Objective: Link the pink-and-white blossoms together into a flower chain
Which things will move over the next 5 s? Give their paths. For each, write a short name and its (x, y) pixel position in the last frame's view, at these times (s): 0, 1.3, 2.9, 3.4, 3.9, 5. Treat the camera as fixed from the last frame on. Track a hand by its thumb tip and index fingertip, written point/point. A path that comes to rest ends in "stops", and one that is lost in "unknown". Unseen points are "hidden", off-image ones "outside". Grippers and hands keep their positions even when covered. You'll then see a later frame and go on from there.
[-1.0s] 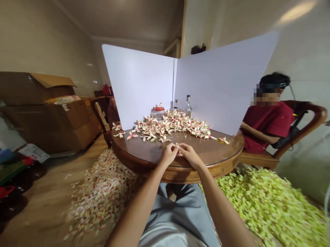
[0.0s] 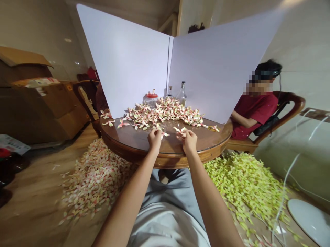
pink-and-white blossom: (180, 132) (172, 140) (173, 139) (174, 133) (174, 133) (183, 137)
left hand: (162, 128)/(159, 127) (172, 134)/(170, 133) (173, 134)/(170, 133) unknown
right hand: (183, 127)/(182, 128) (171, 133)/(170, 135) (173, 133)/(172, 136) (174, 133)/(174, 137) (172, 134)/(173, 138) (189, 129)/(187, 132)

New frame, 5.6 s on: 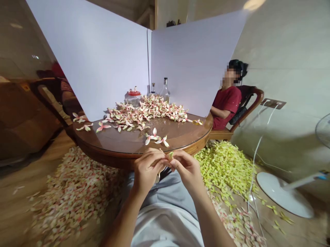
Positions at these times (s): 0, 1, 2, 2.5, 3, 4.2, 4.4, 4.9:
pink-and-white blossom: (169, 156) (168, 162) (156, 150) (163, 157) (163, 161) (165, 165) (166, 166) (169, 136)
left hand: (168, 160)/(168, 160) (164, 163)/(166, 166) (154, 156)/(159, 152) (159, 163)/(163, 161) (161, 166)/(161, 166) (166, 172)/(164, 173) (160, 165)/(159, 172) (142, 134)/(142, 138)
right hand: (170, 160)/(169, 160) (171, 165)/(172, 166) (155, 154)/(159, 157) (160, 162)/(165, 166) (163, 164)/(163, 168) (166, 170)/(167, 172) (169, 167)/(171, 172) (172, 131)/(173, 135)

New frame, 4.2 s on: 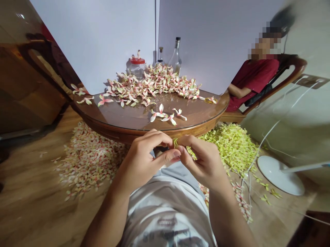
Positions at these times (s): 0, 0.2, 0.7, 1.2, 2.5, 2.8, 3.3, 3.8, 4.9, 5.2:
pink-and-white blossom: (175, 144) (177, 145) (178, 112) hidden hidden hidden hidden hidden hidden hidden
left hand: (176, 152)/(174, 152) (169, 143)/(168, 151) (147, 109)/(147, 113) (172, 116)/(173, 110) (188, 172)/(194, 163) (186, 179)/(184, 171) (127, 101)/(124, 104) (147, 106)/(141, 105) (164, 112)/(159, 113) (162, 115)/(157, 116)
right hand: (177, 149)/(178, 152) (180, 146)/(182, 152) (182, 107)/(183, 112) (172, 113)/(169, 110) (183, 173)/(182, 174) (181, 182)/(181, 183) (198, 164)/(197, 171) (190, 170)/(189, 176) (165, 108)/(165, 107) (164, 114)/(164, 112)

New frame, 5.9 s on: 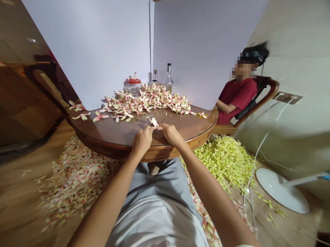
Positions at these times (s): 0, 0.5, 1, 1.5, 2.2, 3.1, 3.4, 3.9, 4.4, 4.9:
pink-and-white blossom: (155, 126) (155, 126) (154, 125) (155, 125) (155, 126) (158, 138) (158, 139) (158, 139) (153, 129) (152, 127)
left hand: (154, 132)/(150, 131) (155, 132)/(150, 131) (156, 129)/(152, 128) (154, 129)/(152, 130) (155, 130)/(153, 130) (157, 134)/(155, 135) (157, 135)/(155, 136) (157, 135)/(155, 136) (151, 129)/(149, 129) (150, 128)/(148, 128)
right hand: (156, 130)/(158, 131) (156, 130)/(159, 132) (157, 128)/(158, 128) (156, 130)/(157, 130) (155, 131)/(156, 131) (162, 133)/(155, 132) (160, 134)/(159, 135) (159, 135)/(159, 136) (153, 132)/(157, 133) (152, 128)/(156, 133)

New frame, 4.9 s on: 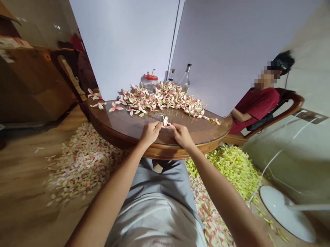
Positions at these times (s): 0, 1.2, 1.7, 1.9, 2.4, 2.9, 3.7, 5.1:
pink-and-white blossom: (166, 126) (167, 124) (163, 125) (163, 126) (172, 123) (173, 129) stops
left hand: (164, 126)/(161, 127) (163, 123)/(160, 124) (158, 120)/(158, 122) (160, 121)/(159, 124) (169, 123)/(170, 121) (174, 127)/(172, 128) (170, 128)/(172, 131) (169, 129)/(171, 132)
right hand: (167, 127)/(169, 132) (172, 126)/(174, 134) (170, 121)/(169, 131) (171, 121)/(170, 131) (174, 123)/(174, 128) (174, 126)/(174, 132) (173, 127)/(175, 134) (169, 128)/(175, 134)

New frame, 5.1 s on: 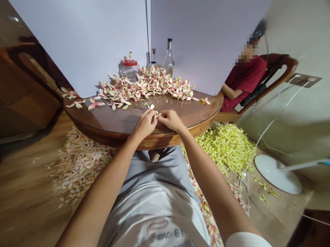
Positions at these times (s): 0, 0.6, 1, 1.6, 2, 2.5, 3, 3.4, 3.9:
left hand: (155, 117)/(156, 120) (157, 118)/(156, 122) (150, 114)/(151, 120) (156, 110)/(159, 110) (160, 115)/(160, 117) (159, 116)/(160, 116) (154, 116)/(156, 116) (150, 113)/(153, 112) (161, 117)/(158, 113)
right hand: (154, 117)/(162, 121) (155, 117)/(161, 121) (158, 112)/(164, 117) (162, 109)/(165, 115) (161, 109)/(163, 115) (162, 110)/(163, 116) (156, 114)/(160, 118) (157, 114)/(160, 117) (159, 111)/(161, 113)

